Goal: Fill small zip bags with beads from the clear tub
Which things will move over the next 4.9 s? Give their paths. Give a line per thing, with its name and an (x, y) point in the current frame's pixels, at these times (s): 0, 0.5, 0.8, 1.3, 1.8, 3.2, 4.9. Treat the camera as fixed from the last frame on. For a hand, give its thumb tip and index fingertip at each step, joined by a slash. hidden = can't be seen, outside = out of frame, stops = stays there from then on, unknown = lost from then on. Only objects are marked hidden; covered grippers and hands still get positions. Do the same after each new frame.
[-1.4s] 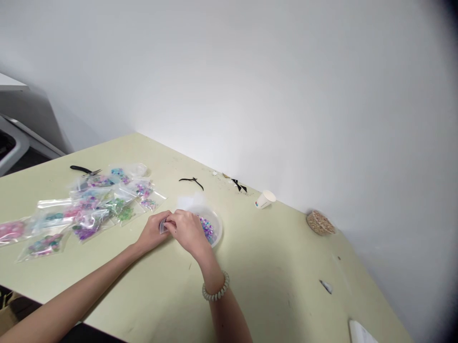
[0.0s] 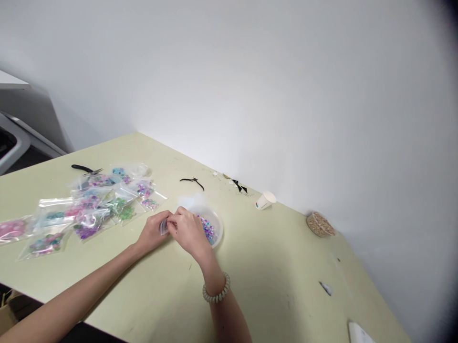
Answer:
right hand: (171, 223)/(169, 226) (182, 216)/(179, 215) (187, 215)/(184, 210) (188, 230)/(187, 226) (190, 228)/(188, 228) (190, 228)/(186, 228) (166, 228)/(160, 231)

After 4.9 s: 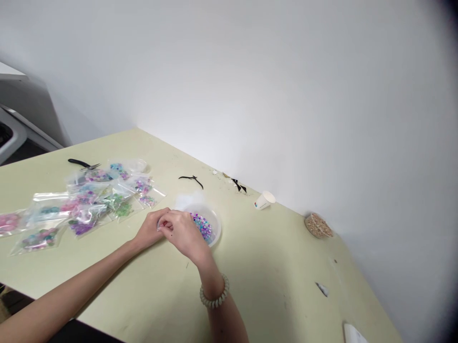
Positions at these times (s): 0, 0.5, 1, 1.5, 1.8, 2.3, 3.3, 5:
right hand: (163, 226)/(157, 229) (166, 224)/(159, 226) (168, 222)/(161, 226) (169, 222)/(162, 226) (168, 221)/(162, 226) (170, 224)/(164, 228) (164, 224)/(159, 227) (173, 224)/(167, 228)

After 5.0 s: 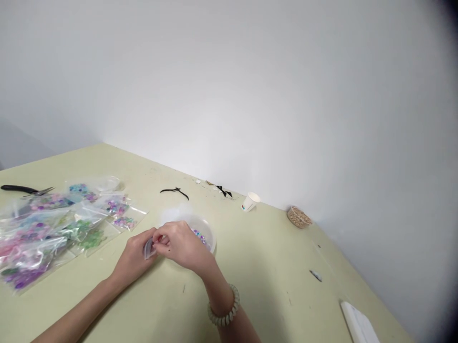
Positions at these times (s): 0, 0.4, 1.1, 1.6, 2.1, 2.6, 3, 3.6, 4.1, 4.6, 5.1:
small clear zip bag of pastel beads: (149, 249) (150, 245) (144, 250) (201, 227) (204, 209) (189, 193) (190, 202) (197, 196) (201, 206) stops
translucent blue-purple bead: hidden hidden hidden (235, 196) (252, 191) (238, 197) (232, 202) (247, 201) (252, 201) (251, 202) (247, 203)
left hand: (158, 246)/(157, 248) (163, 239)/(157, 245) (163, 243)/(158, 248) (215, 204)/(218, 212) (211, 183)/(225, 190) (192, 168)/(210, 170) (190, 179)/(204, 178) (214, 199)/(212, 171) (213, 183)/(225, 178) (193, 169)/(222, 178) (187, 165)/(223, 177)
right hand: (161, 243)/(154, 249) (168, 239)/(164, 238) (156, 244)/(148, 245) (238, 199)/(236, 197) (256, 193)/(255, 192) (244, 199)/(241, 202) (239, 204)/(234, 208) (253, 203)/(249, 207) (257, 201)/(256, 208) (255, 204)/(254, 212) (253, 202)/(250, 209)

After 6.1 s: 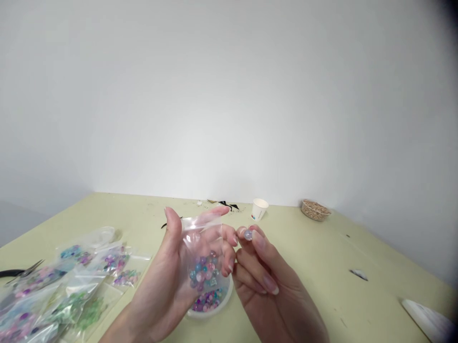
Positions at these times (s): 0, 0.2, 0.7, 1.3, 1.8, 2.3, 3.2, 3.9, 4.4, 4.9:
translucent blue-purple bead: (248, 234) (248, 235) (248, 236) (246, 236) (246, 235) (247, 236) hidden hidden hidden (252, 286)
left hand: (179, 207)/(225, 209) (178, 208)/(228, 209) (178, 207)/(228, 209) (177, 210)/(227, 205) (178, 209)/(230, 212) (175, 208)/(231, 214) (176, 208)/(220, 204) (171, 203)/(227, 203) (170, 198)/(224, 198) (182, 208)/(234, 219)

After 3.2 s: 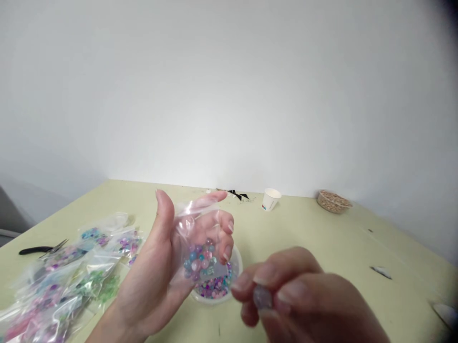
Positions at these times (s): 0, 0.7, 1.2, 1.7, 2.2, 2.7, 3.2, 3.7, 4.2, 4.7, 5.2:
small clear zip bag of pastel beads: (197, 244) (199, 242) (203, 235) (205, 248) (216, 254) (212, 248) (187, 237) (187, 229) (202, 208) (199, 214) (192, 223)
translucent blue-purple bead: hidden hidden hidden (256, 284) (231, 235) hidden hidden hidden hidden hidden hidden
left hand: (175, 193)/(223, 190) (168, 187)/(230, 188) (166, 181)/(228, 183) (180, 193)/(239, 206) (255, 265)/(243, 257) (256, 260)/(243, 256) (208, 199)/(204, 213) (203, 208)/(216, 186) (220, 209)/(224, 196) (196, 200)/(218, 190) (186, 207)/(211, 187)

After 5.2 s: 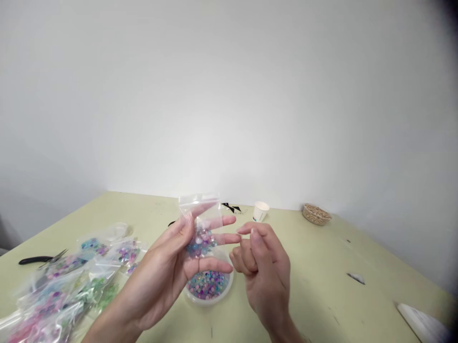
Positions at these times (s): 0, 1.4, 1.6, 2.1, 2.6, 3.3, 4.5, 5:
left hand: (198, 215)/(213, 201) (218, 262)/(211, 205) (218, 263)/(211, 205) (217, 262)/(214, 205) (217, 262)/(214, 206) (211, 256)/(215, 207) (202, 223)/(220, 210) (203, 224)/(220, 212)
right hand: (252, 233)/(239, 240) (250, 246)/(234, 261) (250, 245)/(235, 262) (250, 244)/(233, 263) (250, 246)/(234, 265) (246, 245)/(231, 262) (243, 242)/(231, 258) (244, 242)/(231, 256)

